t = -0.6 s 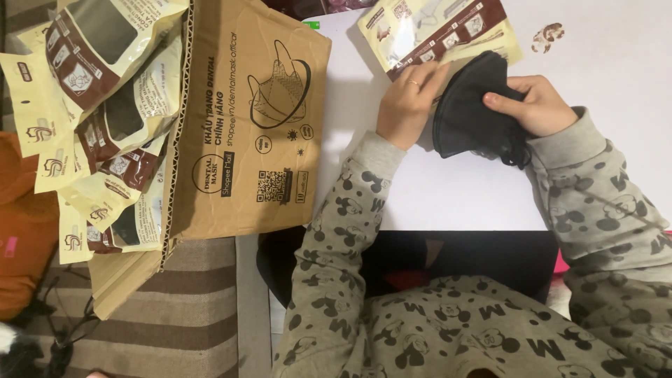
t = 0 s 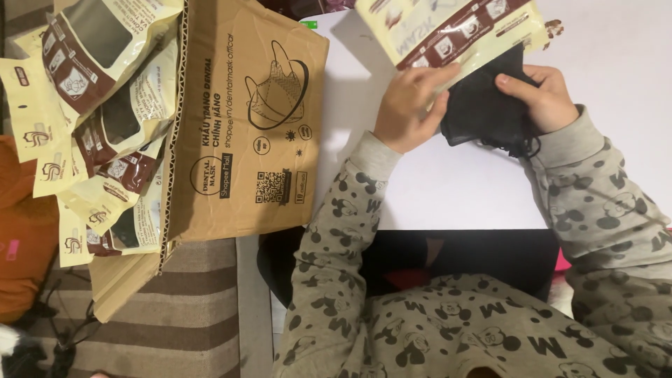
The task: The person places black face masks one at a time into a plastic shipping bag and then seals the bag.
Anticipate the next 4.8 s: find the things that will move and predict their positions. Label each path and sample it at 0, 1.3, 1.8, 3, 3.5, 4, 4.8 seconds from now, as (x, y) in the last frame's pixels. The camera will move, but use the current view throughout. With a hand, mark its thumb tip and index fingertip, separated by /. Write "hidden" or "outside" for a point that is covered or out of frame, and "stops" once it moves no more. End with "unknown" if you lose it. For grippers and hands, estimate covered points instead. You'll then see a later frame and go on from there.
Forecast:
cream and brown plastic mask bag: (452, 26) (426, 40) (453, 47) (476, 57) (487, 99) (466, 43) (501, 78)
stack of black face masks: (485, 103) (480, 90) (487, 83) (462, 58) (469, 107) (445, 69) hidden
left hand: (438, 90)/(458, 76) (450, 78)/(435, 62) (483, 87)/(460, 82) (467, 87)/(446, 56) (475, 107)/(416, 90) (433, 66)/(436, 64) (529, 91)/(523, 24)
right hand: (496, 78)/(492, 85) (478, 88)/(476, 75) (468, 73)/(474, 71) (479, 88)/(476, 81) (507, 97)/(502, 85) (584, 28)/outside (558, 57)/(533, 91)

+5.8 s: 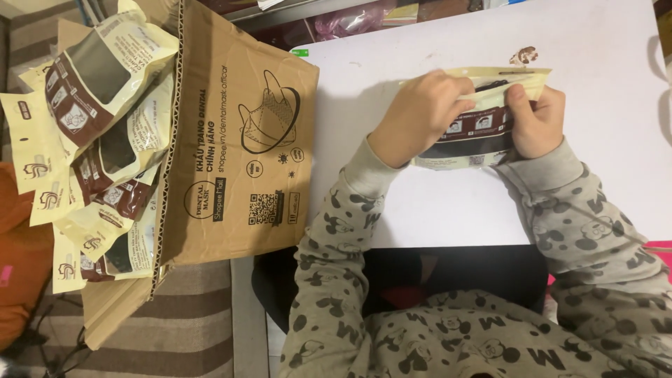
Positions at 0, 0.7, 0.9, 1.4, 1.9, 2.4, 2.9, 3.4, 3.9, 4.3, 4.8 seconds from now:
cream and brown plastic mask bag: (475, 118) (469, 129) (476, 124) (482, 113) (489, 107) (478, 116) (472, 124) (466, 126) (480, 90) (472, 85) outside
left hand: (474, 101)/(467, 97) (484, 107)/(489, 113) (479, 99)/(480, 99) (450, 79)/(439, 95) (450, 77)/(427, 94) (477, 87)/(468, 95) (480, 97)/(462, 94) (474, 96)/(458, 104) (449, 68)/(424, 12) (434, 128)/(414, 92) outside
right hand: (513, 86)/(500, 96) (499, 96)/(488, 96) (507, 89)/(497, 91) (540, 73)/(522, 68) (557, 62)/(551, 102) (536, 73)/(527, 88) (497, 90)/(502, 93) (492, 94)/(496, 94) (486, 96)/(494, 87) (518, 87)/(503, 69) (541, 71)/(527, 41)

